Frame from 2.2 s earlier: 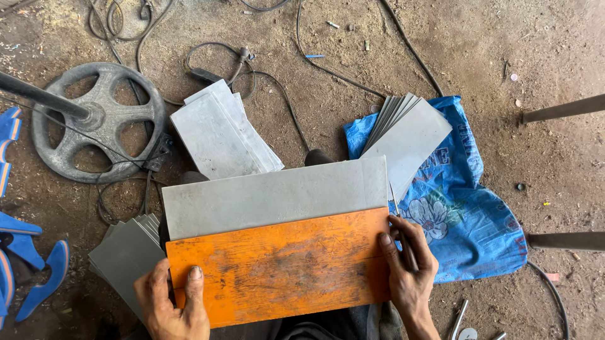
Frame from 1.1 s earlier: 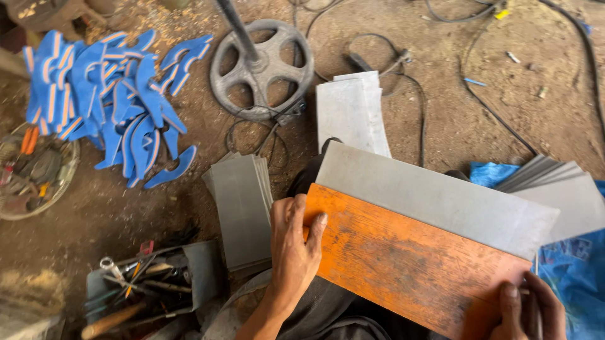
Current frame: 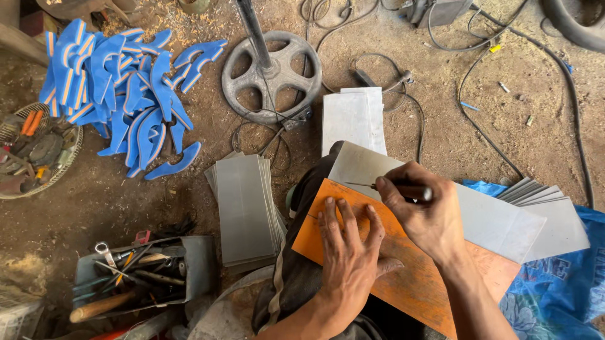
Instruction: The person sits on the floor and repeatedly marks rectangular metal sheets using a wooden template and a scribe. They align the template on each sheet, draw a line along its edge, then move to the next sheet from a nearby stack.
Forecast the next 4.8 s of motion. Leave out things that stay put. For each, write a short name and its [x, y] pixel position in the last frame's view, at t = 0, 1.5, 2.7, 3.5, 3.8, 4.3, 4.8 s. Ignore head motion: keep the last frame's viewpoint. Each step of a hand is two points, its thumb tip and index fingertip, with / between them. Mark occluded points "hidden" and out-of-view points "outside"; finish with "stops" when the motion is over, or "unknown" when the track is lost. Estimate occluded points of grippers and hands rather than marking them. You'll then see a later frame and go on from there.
orange wooden template: [402, 257] [376, 254] [393, 300] stops
dark-handled scribe: [402, 191] [591, 288] [384, 175] [476, 207] [475, 212] [456, 167] [477, 237]
gray metal sheet: [463, 210] [417, 197] [308, 132] [241, 201] stops
gray metal sheet: [347, 120] [347, 120] hidden [343, 132] [345, 134] [383, 68] [387, 205]
left hand: [403, 262]/[370, 206] [396, 263]/[366, 208] [262, 138]/[259, 125] [327, 156]/[311, 157] [338, 160]/[324, 151] [335, 146]/[330, 146] [375, 140]/[356, 109]
right hand: [383, 185]/[386, 184] [566, 273]/[564, 273] [374, 171]/[378, 158] [461, 195]/[463, 192] [461, 201]/[462, 194] [437, 156]/[443, 141] [450, 222]/[445, 202]

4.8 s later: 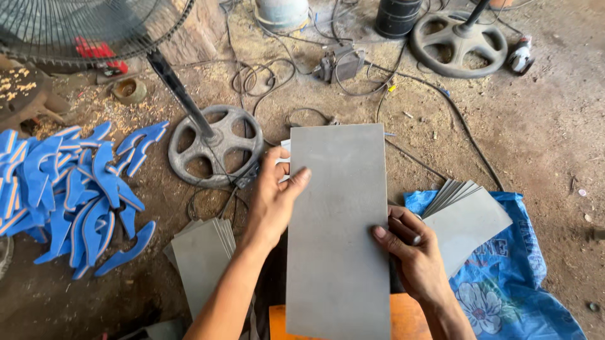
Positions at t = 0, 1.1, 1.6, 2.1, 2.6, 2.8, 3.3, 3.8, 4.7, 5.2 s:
orange wooden template: [402, 318] [401, 285] [403, 288] [398, 292] [393, 291] [399, 292] [409, 285] [399, 286] [405, 290] [406, 291]
dark-handled scribe: [405, 232] [465, 305] [455, 261] [451, 263] [454, 263] [457, 267] [457, 269] [481, 261] [478, 203] [476, 201]
gray metal sheet: [337, 229] [364, 217] [407, 208] [406, 211] [404, 210] [411, 211] [416, 211] [410, 208] stops
left hand: [306, 177]/[287, 157] [366, 233]/[352, 218] [383, 247]/[365, 218] [384, 244]/[364, 215] [381, 244]/[362, 217] [388, 244]/[367, 216] [392, 244]/[374, 214] [386, 241]/[368, 211] [393, 243]/[375, 212] [393, 246]/[375, 214]
right hand: [382, 227]/[375, 212] [444, 284]/[445, 284] [437, 262]/[454, 244] [432, 262]/[450, 245] [433, 260]/[451, 242] [438, 264]/[456, 246] [438, 264]/[459, 249] [467, 252]/[478, 236] [451, 197]/[456, 200] [448, 196]/[453, 199]

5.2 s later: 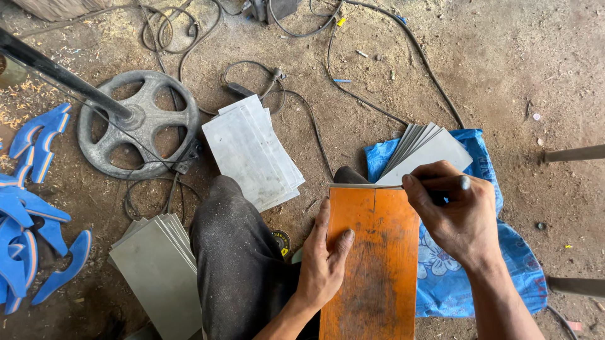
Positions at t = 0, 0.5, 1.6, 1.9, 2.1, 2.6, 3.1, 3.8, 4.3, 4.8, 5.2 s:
orange wooden template: [371, 267] [370, 266] [347, 186] [360, 267] [357, 273] [363, 264] [356, 264] [366, 271] [365, 271] [357, 269] [311, 236]
dark-handled scribe: [437, 184] [416, 158] [458, 263] [431, 217] [419, 226] [426, 221] [418, 224] [440, 198] [428, 195] [460, 164] [426, 205]
gray metal sheet: [364, 186] [364, 185] [359, 178] [358, 176] [353, 184] [360, 181] [356, 181] [357, 183] [354, 182] [372, 177] [342, 192]
left hand: [349, 237]/[326, 201] [349, 238]/[327, 203] [286, 159]/[268, 148] [330, 226]/[299, 191] [330, 235]/[299, 200] [341, 232]/[310, 198] [333, 229]/[302, 198] [345, 231]/[316, 196] [345, 230]/[319, 196] [344, 215]/[327, 177] [367, 196]/[370, 169]
right hand: [404, 181]/[411, 182] [396, 154]/[403, 148] [461, 231]/[451, 224] [406, 222]/[417, 197] [391, 224]/[407, 200] [398, 221]/[412, 200] [392, 220]/[406, 200] [413, 191]/[416, 187] [398, 189]/[402, 188] [428, 157]/[429, 144] [404, 196]/[409, 184]

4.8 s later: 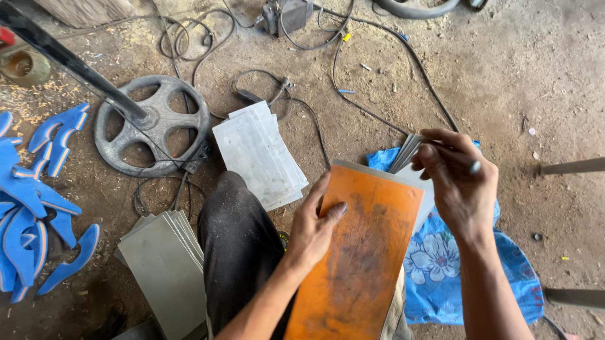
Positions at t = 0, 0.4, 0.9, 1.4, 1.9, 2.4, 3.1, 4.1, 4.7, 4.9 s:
orange wooden template: [357, 257] [317, 223] [313, 263] [304, 275] [304, 277] [311, 276] [354, 256] [312, 276] [340, 261] [339, 262]
dark-handled scribe: [452, 156] [422, 200] [428, 243] [424, 250] [425, 247] [431, 250] [438, 221] [428, 249] [303, 231] [286, 227]
gray metal sheet: [373, 172] [344, 185] [311, 200] [302, 211] [301, 212] [310, 213] [345, 199] [312, 211] [352, 191] [354, 195]
left hand: [347, 206]/[331, 171] [368, 189]/[371, 164] [244, 268]/[215, 247] [235, 271]/[210, 254] [231, 273]/[204, 258] [245, 269]/[215, 255] [246, 262]/[223, 250] [306, 278]/[254, 246] [319, 272]/[266, 245] [319, 271]/[264, 244]
right hand: [423, 149]/[424, 138] [402, 190]/[407, 181] [405, 239]/[417, 227] [401, 251]/[411, 235] [401, 250]/[409, 234] [410, 250]/[417, 235] [420, 240]/[430, 229] [409, 249]/[417, 235] [285, 228]/[288, 226] [269, 229]/[272, 224]

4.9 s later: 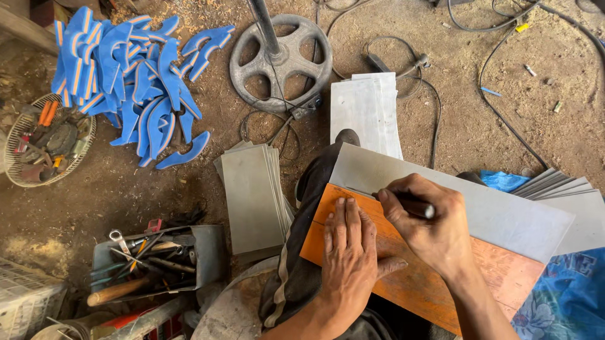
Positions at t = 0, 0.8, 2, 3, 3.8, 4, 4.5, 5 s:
orange wooden template: [418, 264] [399, 257] [406, 295] [406, 295] [406, 295] [406, 295] [406, 295] [372, 303]
dark-handled scribe: [405, 204] [577, 275] [535, 161] [588, 244] [554, 184] [447, 143] [391, 195] [360, 252]
gray metal sheet: [468, 206] [418, 196] [415, 135] [242, 198] stops
gray metal sheet: [358, 113] [358, 113] [358, 113] [358, 113] [341, 82] [369, 61] [331, 189] [211, 205]
left hand: [406, 263]/[361, 211] [401, 258]/[356, 207] [346, 170]/[337, 150] [317, 148]/[309, 156] [329, 127]/[327, 122] [334, 169]/[338, 156] [270, 175]/[262, 157] [159, 205]/[159, 198]
right hand: [385, 198]/[390, 195] [550, 260]/[554, 259] [475, 152]/[481, 143] [585, 234]/[581, 239] [527, 163]/[520, 158] [427, 139]/[422, 124] [363, 194]/[356, 178] [357, 280]/[355, 264]

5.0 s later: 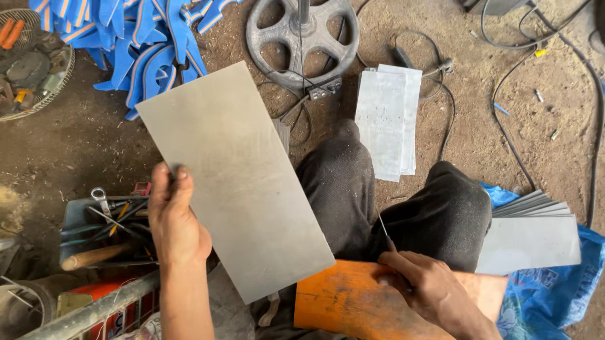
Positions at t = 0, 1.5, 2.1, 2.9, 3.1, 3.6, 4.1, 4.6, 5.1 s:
orange wooden template: [388, 300] [340, 225] [344, 217] [332, 215] [335, 216] [338, 217] [351, 213] [343, 217] [343, 219]
dark-handled scribe: [392, 250] hidden [401, 187] [391, 165] [395, 164] [397, 167] [408, 167] [404, 168] [407, 173]
gray metal sheet: [236, 179] [322, 139] [329, 136] [322, 138] [326, 137] [328, 138] [344, 136] [337, 139] [338, 139]
left hand: [187, 171]/[186, 164] [303, 199]/[279, 173] [305, 190]/[282, 163] [297, 187]/[275, 161] [300, 186]/[278, 160] [308, 189]/[281, 161] [319, 183]/[301, 160] [311, 183]/[294, 159] [315, 187]/[291, 162]
right hand: [386, 278]/[386, 262] [499, 184]/[493, 174] [389, 182]/[400, 163] [361, 182]/[376, 160] [364, 182]/[379, 161] [369, 183]/[383, 162] [379, 183]/[394, 164] [375, 184]/[389, 165] [376, 188]/[392, 167]

